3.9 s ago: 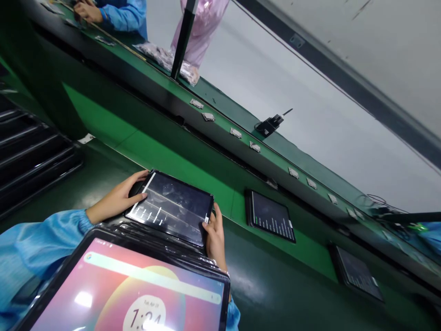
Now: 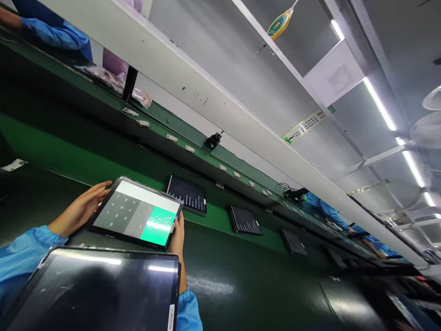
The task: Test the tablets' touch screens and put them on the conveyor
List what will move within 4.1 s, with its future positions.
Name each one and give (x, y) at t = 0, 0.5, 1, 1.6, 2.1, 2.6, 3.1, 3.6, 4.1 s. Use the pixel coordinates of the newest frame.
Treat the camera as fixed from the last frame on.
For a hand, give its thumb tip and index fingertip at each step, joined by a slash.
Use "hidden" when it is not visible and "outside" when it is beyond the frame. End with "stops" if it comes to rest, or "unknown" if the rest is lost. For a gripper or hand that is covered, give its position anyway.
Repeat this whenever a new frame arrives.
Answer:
left hand: (104, 186)/(113, 181) (104, 186)/(112, 182) (117, 195)/(114, 182) (109, 188)/(113, 183) (108, 190)/(113, 183) (109, 193)/(116, 184) (121, 206)/(118, 182) (115, 197)/(118, 183) (111, 189)/(119, 183)
right hand: (177, 219)/(179, 209) (163, 233)/(177, 208) (164, 230)/(176, 208) (163, 231)/(175, 207) (166, 226)/(176, 208) (176, 218)/(180, 207) stops

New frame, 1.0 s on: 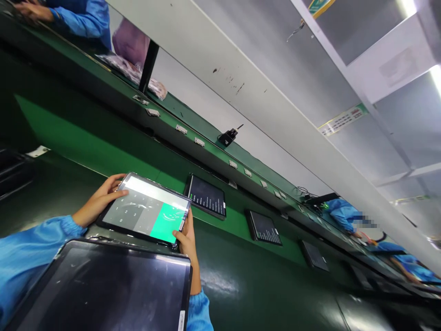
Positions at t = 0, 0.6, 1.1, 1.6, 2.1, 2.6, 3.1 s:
black tablet in protective film: (146, 211) (143, 212) (144, 211) (150, 208) (154, 208) (151, 207) (150, 207)
left hand: (130, 189)/(128, 176) (123, 183)/(127, 177) (122, 184)/(127, 177) (122, 187)/(129, 178) (133, 201)/(132, 176) (128, 191)/(132, 177) (125, 183)/(132, 177)
right hand: (174, 230)/(188, 207) (174, 230)/(186, 206) (176, 225)/(188, 207) (187, 218)/(191, 206) stops

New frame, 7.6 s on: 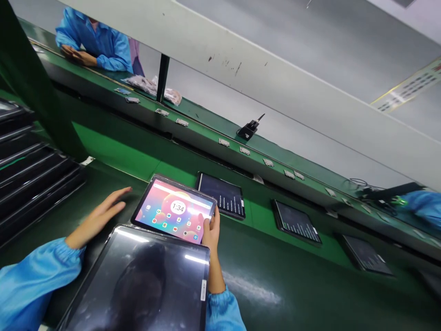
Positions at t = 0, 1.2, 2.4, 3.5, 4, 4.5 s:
left hand: (124, 205)/(131, 191) (103, 266)/(119, 241) (148, 191)/(150, 188) (132, 190)/(140, 183) (115, 229)/(127, 218) (145, 189)/(146, 183)
right hand: (206, 218)/(215, 206) (204, 218)/(215, 206) (198, 225)/(212, 204) stops

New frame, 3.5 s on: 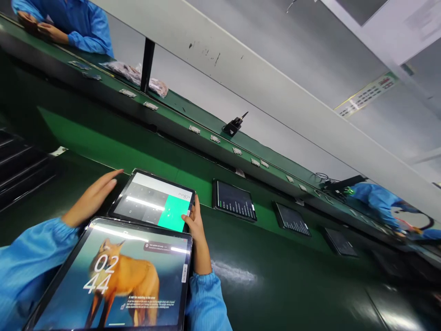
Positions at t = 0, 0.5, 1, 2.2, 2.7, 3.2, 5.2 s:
black tablet in protective film: (153, 202) (152, 201) (151, 202) (150, 202) (154, 202) (155, 199) (178, 199)
black tablet in protective film: (118, 276) (118, 276) (118, 276) (118, 276) (118, 276) (118, 276) (106, 281)
left hand: (112, 180)/(121, 174) (93, 219)/(107, 208) (126, 179)/(128, 174) (106, 204)/(113, 193) (123, 191)/(124, 183) (124, 198)/(124, 185) (60, 246)/(80, 222)
right hand: (182, 215)/(196, 194) (183, 211)/(194, 194) (184, 213)/(195, 194) (186, 207)/(195, 192) (188, 207)/(194, 193) (196, 206)/(203, 196) (171, 298)/(196, 253)

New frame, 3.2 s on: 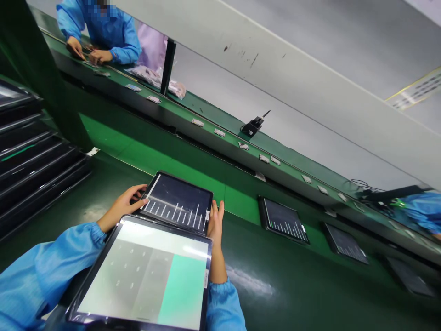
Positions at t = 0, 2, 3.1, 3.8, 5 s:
black tablet in protective film: (176, 202) (249, 199) stops
black tablet in protective film: (143, 274) (133, 281) (132, 280) (134, 276) (174, 204)
left hand: (147, 198)/(147, 186) (95, 241)/(111, 220) (112, 233)/(119, 208) (89, 256)/(104, 236) (138, 228)/(140, 230)
right hand: (215, 211)/(221, 201) (192, 306)/(216, 261) (193, 300)/(213, 261) (204, 284)/(212, 258) (221, 211)/(213, 201)

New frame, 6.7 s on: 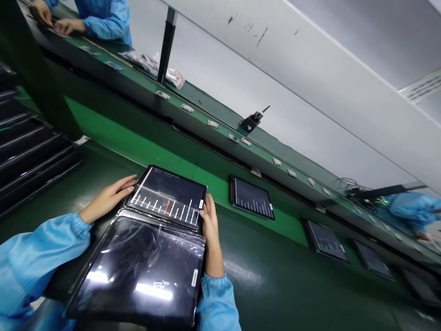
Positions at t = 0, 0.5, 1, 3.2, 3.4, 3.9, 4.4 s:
black tablet in protective film: (167, 198) (174, 189) (222, 176) stops
black tablet in protective film: (140, 269) (140, 269) (141, 268) (174, 191) stops
left hand: (134, 187)/(136, 175) (133, 182)/(139, 171) (126, 213)/(135, 210) (153, 167)/(155, 151) (153, 159)/(159, 153) (151, 165)/(156, 170) (150, 163)/(156, 169)
right hand: (201, 209)/(208, 195) (204, 200)/(211, 186) (219, 225)/(211, 214) (223, 196)/(218, 189) (220, 194)/(216, 190) (220, 199)/(214, 194) unknown

